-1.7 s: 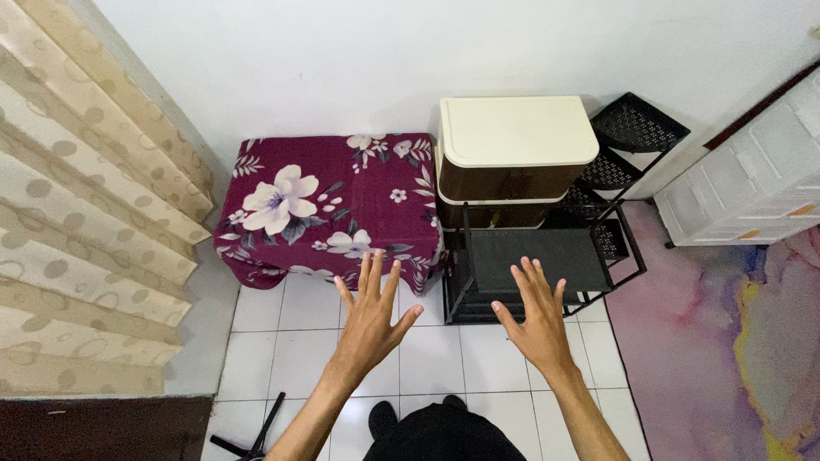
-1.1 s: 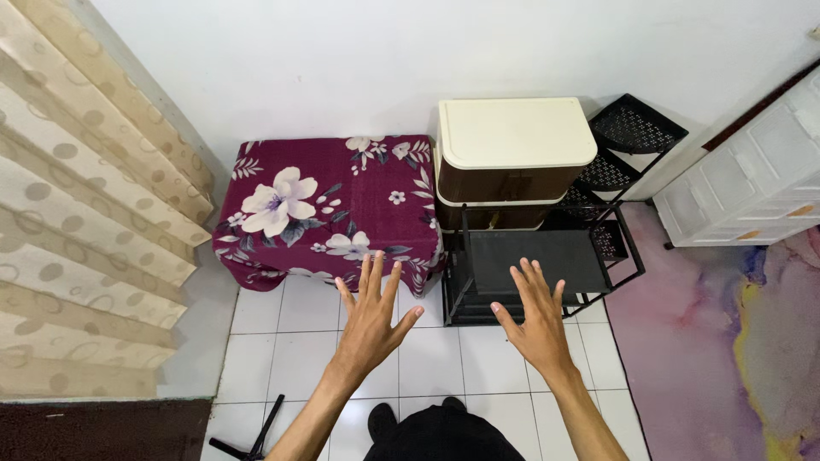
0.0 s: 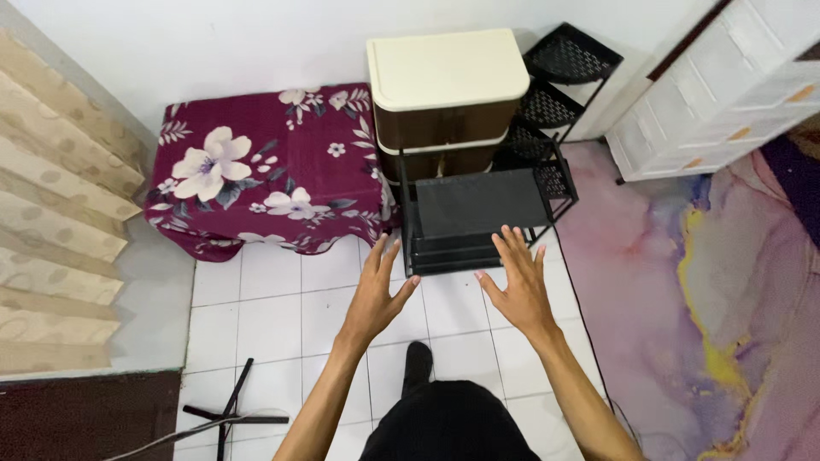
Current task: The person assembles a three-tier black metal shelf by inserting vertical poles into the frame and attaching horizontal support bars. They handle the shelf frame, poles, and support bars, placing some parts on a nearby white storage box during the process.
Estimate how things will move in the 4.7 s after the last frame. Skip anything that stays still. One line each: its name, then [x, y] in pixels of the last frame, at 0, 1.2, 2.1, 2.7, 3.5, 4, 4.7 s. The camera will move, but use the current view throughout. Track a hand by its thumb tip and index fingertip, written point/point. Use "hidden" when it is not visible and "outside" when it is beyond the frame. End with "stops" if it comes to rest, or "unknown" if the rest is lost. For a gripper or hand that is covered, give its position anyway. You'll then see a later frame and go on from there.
black tiered shelf rack: [474, 214] [474, 214] [484, 175] [493, 179] [415, 126] [292, 45] outside
black top rail frame with side handles: [477, 143] [477, 143] [475, 107] [484, 102] hidden hidden hidden
left hand: [420, 280]/[398, 241] [458, 227]/[440, 214] [414, 206]/[402, 200] [410, 206]/[411, 204] [275, 181]/[232, 166] [119, 105]/[39, 83] outside
right hand: [477, 276]/[495, 237] [569, 221]/[582, 193] [553, 186]/[565, 176] [576, 194]/[576, 192] [556, 119]/[557, 116] [453, 33]/[455, 32] outside

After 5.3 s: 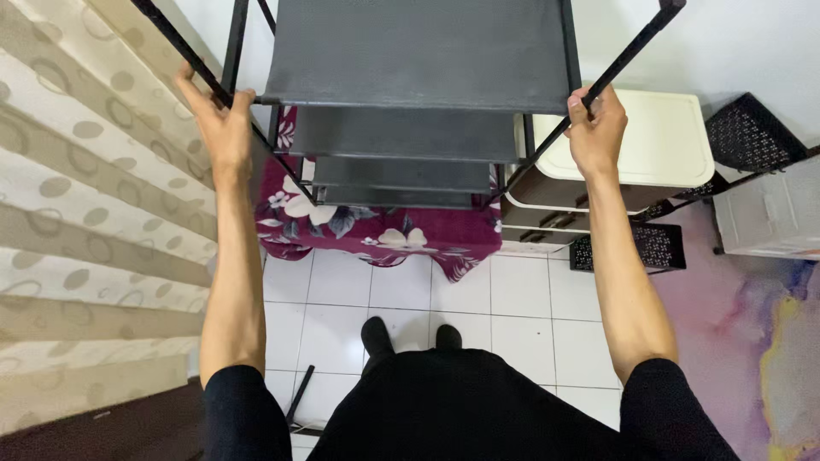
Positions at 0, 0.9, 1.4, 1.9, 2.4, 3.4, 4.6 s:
left hand: [246, 95]/[192, 63] [261, 102]/[212, 69] [302, 95]/[264, 76] [589, 105]/[583, 82] [594, 110]/[592, 95] [588, 116]/[586, 102] [558, 24]/outside
right hand: [572, 98]/[576, 95] [562, 117]/[565, 111] [561, 114]/[563, 97] [632, 38]/[604, 52] [643, 46]/[610, 64] [643, 38]/[609, 69] outside

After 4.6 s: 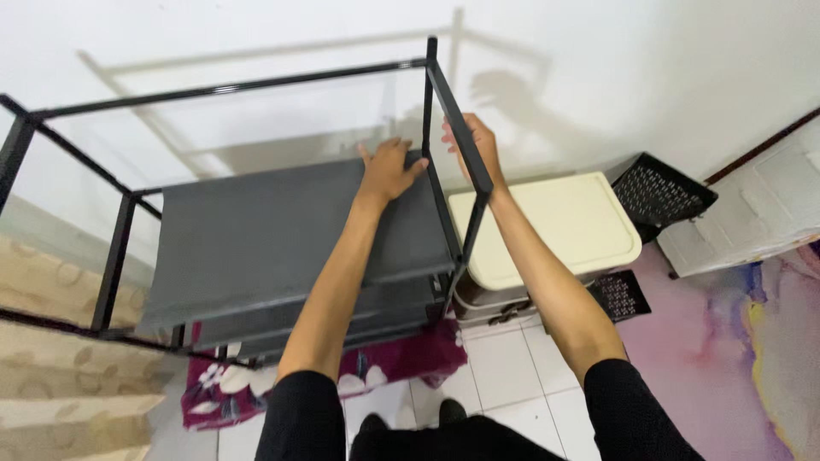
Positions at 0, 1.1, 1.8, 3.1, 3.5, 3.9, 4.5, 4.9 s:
black top rail frame with side handles: [231, 88] [264, 86] [251, 50] [248, 79] stops
left hand: [425, 163]/[407, 140] [441, 150]/[437, 145] [439, 149]/[436, 147] [169, 340]/[165, 323] [95, 397]/[91, 388] [81, 388]/[65, 381] [62, 341]/[71, 326] [46, 339]/[55, 337]
right hand: [447, 126]/[445, 118] [449, 91]/[435, 108] [448, 41]/[435, 59] [436, 239]/[443, 243] [146, 361]/[143, 355] [106, 370]/[106, 364] outside outside

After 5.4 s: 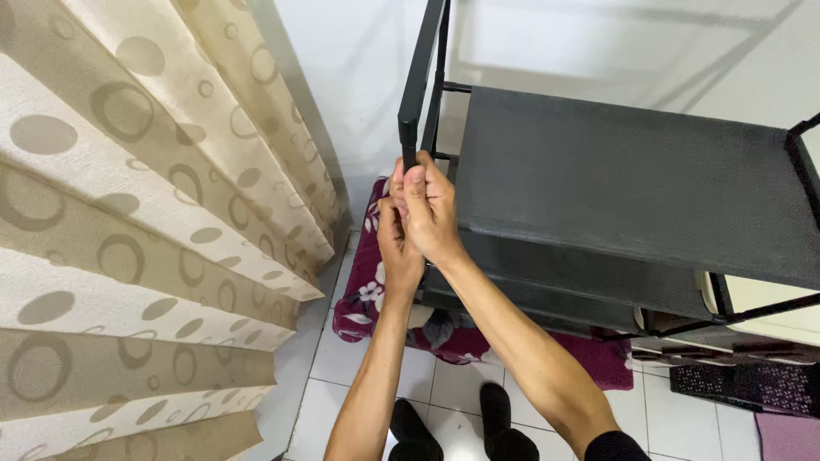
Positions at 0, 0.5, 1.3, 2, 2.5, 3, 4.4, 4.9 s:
black top rail frame with side handles: [698, 11] [698, 11] [698, 11] [698, 11] [698, 11] [634, 19] [582, 4] [650, 13]
left hand: [412, 209]/[412, 210] [406, 213]/[413, 208] [424, 215]/[418, 193] [386, 222]/[399, 197] [441, 116]/[424, 84] [449, 126]/[443, 79] [410, 250]/[410, 219] [438, 235]/[425, 210]
right hand: [414, 172]/[395, 187] [411, 175]/[400, 197] [418, 164]/[415, 196] [512, 89]/[481, 113] [461, 19]/[434, 37] [444, 24]/[435, 76] [437, 209]/[412, 176] [409, 179]/[428, 222]

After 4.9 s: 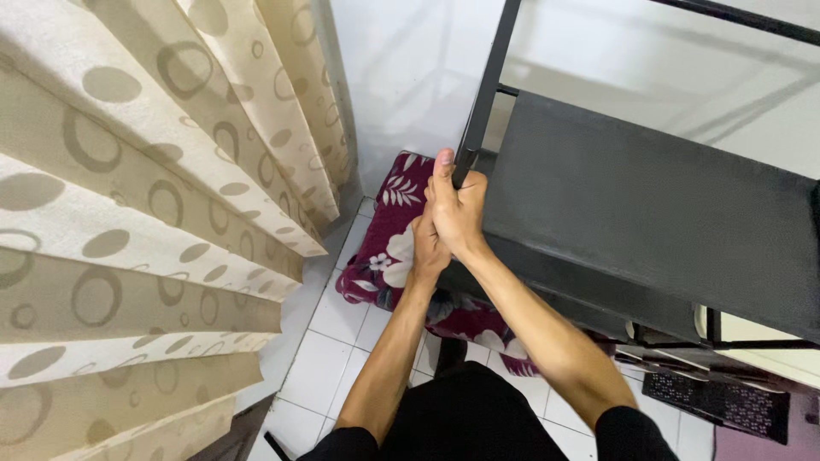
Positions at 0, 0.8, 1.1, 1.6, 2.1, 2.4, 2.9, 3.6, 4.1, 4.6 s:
black top rail frame with side handles: [743, 18] outside [816, 32] [727, 32] [727, 32] [699, 27] [687, 15] [687, 3] [687, 23] [717, 59]
left hand: [455, 214]/[446, 187] [429, 209]/[439, 179] [427, 173]/[434, 154] [469, 90]/[472, 63] [480, 90]/[478, 78] [476, 85]/[472, 101] [474, 76]/[473, 89] [463, 80]/[462, 76] [468, 72]/[467, 79] [469, 119]/[464, 101]
right hand: [446, 153]/[455, 200] [457, 142]/[466, 186] [465, 174]/[474, 193] [535, 123]/[523, 134] [497, 37]/[481, 44] [495, 34]/[477, 49] [498, 17]/[481, 31] [495, 10]/[476, 21] [489, 59]/[496, 66] [480, 45]/[487, 9]

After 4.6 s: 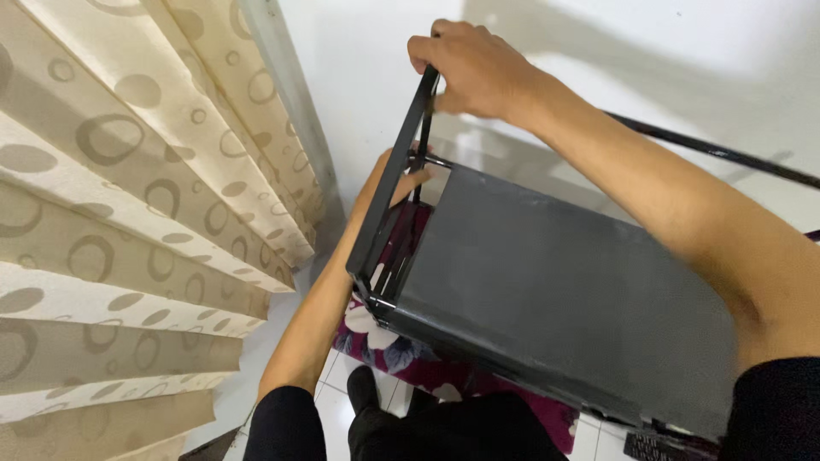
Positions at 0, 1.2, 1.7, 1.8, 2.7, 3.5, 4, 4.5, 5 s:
black top rail frame with side handles: [666, 136] [811, 131] outside outside outside outside outside outside outside
left hand: [430, 171]/[427, 151] [423, 162]/[420, 151] [457, 162]/[478, 108] [480, 189]/[493, 121] outside/[490, 416] outside/[535, 450] outside outside outside
right hand: [424, 109]/[430, 75] [479, 30]/[491, 33] [503, 158]/[512, 133] [496, 176]/[510, 149] outside/[462, 447] outside outside outside outside

